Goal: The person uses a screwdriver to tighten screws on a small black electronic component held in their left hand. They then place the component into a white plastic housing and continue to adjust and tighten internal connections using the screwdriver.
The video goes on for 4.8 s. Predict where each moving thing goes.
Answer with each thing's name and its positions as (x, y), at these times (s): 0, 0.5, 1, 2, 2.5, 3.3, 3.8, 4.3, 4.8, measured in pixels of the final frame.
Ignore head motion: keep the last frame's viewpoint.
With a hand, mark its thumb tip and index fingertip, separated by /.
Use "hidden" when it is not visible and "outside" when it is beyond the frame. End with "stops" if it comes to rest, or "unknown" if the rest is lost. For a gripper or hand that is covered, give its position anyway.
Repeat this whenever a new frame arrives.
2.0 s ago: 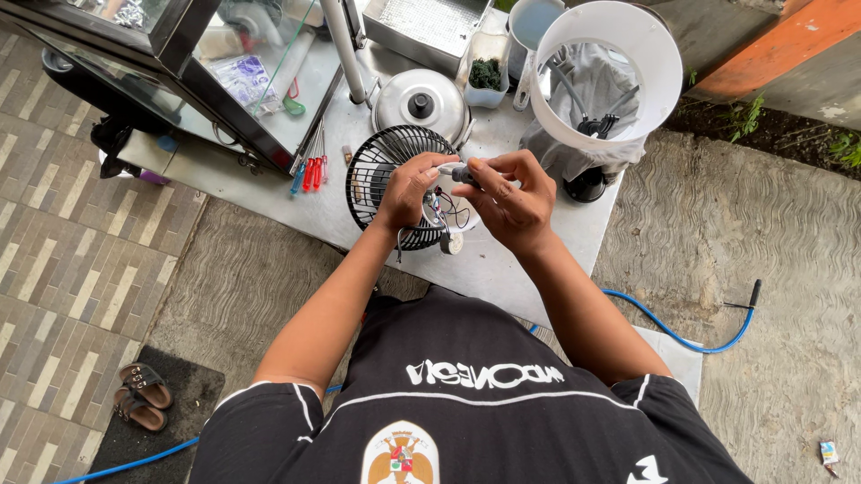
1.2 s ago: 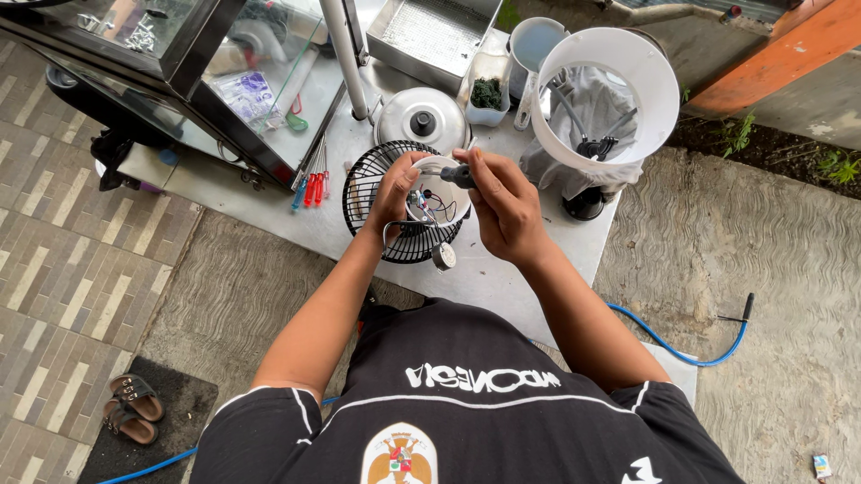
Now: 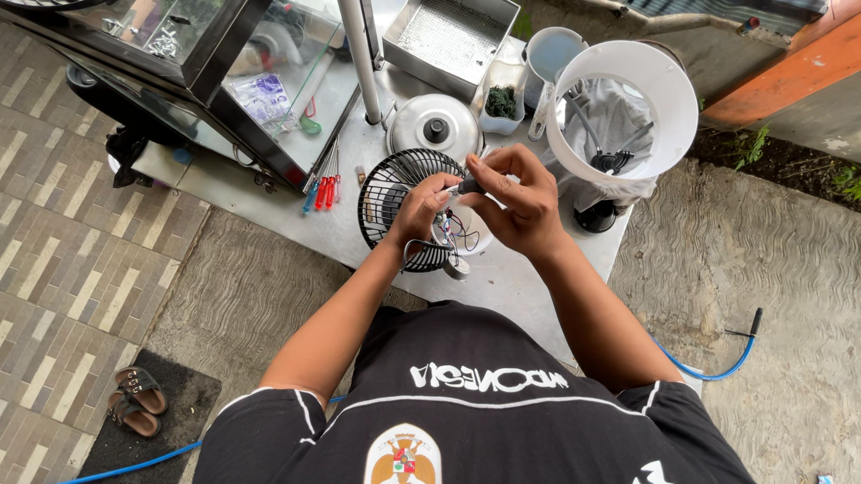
small fan with black grille and white housing: (420, 211) (422, 209) (425, 211) (428, 211) (423, 210) (410, 212) (431, 211) (442, 214) (457, 226)
screwdriver with dark gray handle: (470, 186) (475, 191) (494, 198) (492, 207) (491, 201) (457, 192) (530, 192) (576, 210) (571, 204)
left hand: (442, 196)/(462, 187) (450, 198)/(466, 191) (458, 203)/(473, 196) (466, 211)/(479, 201) (447, 196)/(464, 194) (421, 184)/(444, 187) (449, 192)/(462, 182) (482, 208)/(479, 183) (432, 197)/(437, 190)
right hand: (461, 200)/(465, 158) (474, 200)/(478, 171) (493, 208)/(505, 178) (492, 219)/(497, 195) (492, 211)/(498, 184) (444, 204)/(448, 180) (551, 194)/(586, 165) (613, 205)/(641, 186) (618, 184)/(619, 181)

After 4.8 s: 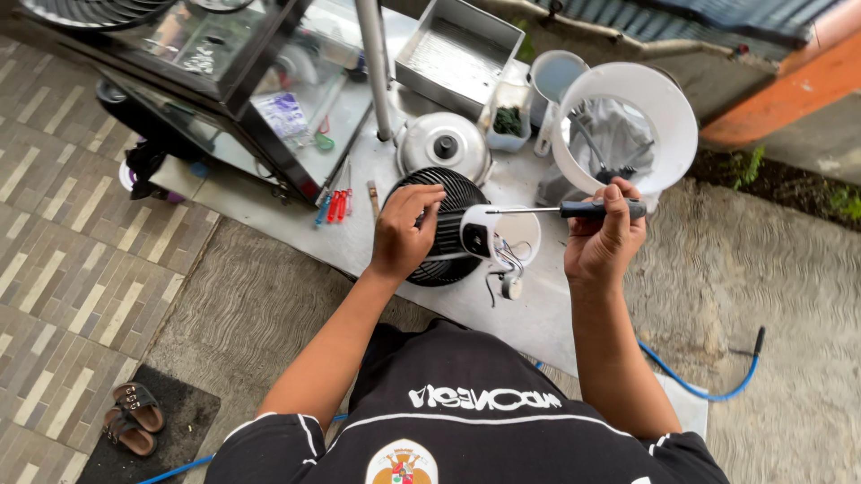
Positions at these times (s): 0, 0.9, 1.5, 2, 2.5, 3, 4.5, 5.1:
small fan with black grille and white housing: (459, 230) (478, 244) (478, 244) (478, 244) (478, 244) (478, 244) (448, 216) (445, 214)
screwdriver with dark gray handle: (570, 210) (374, 126) (346, 104) (349, 114) (358, 112) (381, 131) (621, 226) (592, 230)
left hand: (436, 201)/(441, 194) (225, 103)/(209, 69) (226, 96)/(231, 76) (225, 94)/(233, 76) (223, 102)/(232, 85) (267, 100)/(259, 74) (507, 219)/(509, 167) (478, 230)/(500, 200)
right hand: (615, 191)/(616, 188) (395, 124)/(391, 111) (363, 98)/(367, 88) (368, 105)/(372, 98) (379, 104)/(381, 98) (412, 125)/(407, 115) (639, 230)/(663, 213) (612, 228)/(630, 206)

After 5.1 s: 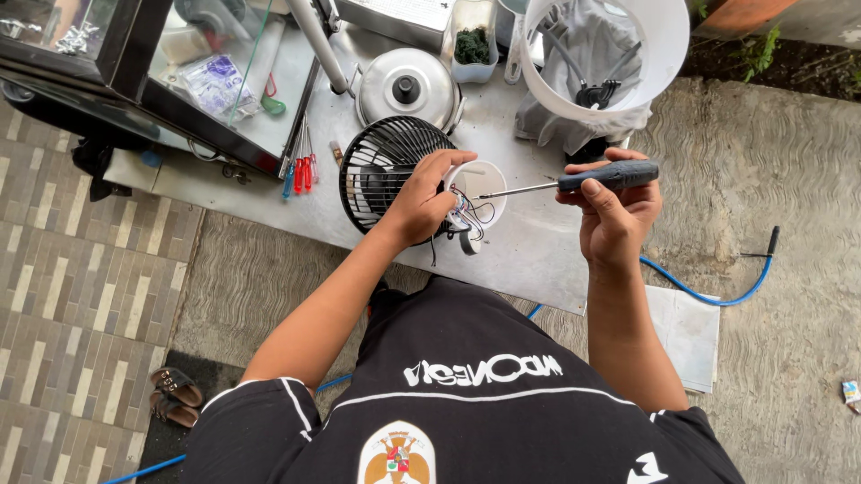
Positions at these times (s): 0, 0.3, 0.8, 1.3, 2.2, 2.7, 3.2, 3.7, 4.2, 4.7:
small fan with black grille and white housing: (418, 181) (409, 182) (397, 180) (402, 183) (408, 177) stops
screwdriver with dark gray handle: (570, 183) (573, 176) (559, 166) (545, 160) (549, 166) (546, 187) (489, 206) (473, 206) (467, 210) (460, 211)
left hand: (449, 198)/(470, 161) (434, 189)/(437, 165) (375, 177)/(391, 159) (382, 202)/(408, 177) (426, 216)/(417, 162) (425, 211)/(437, 160) (428, 214)/(438, 160) (427, 216)/(438, 162) (428, 215)/(439, 162) (429, 195)/(441, 151)
right hand: (591, 178)/(611, 150) (596, 172)/(616, 145) (583, 160)/(598, 128) (570, 154)/(584, 119) (576, 159)/(589, 122) (555, 181)/(578, 146) (477, 212)/(488, 182) (461, 214)/(465, 183) (455, 220)/(468, 186) (456, 230)/(456, 209)

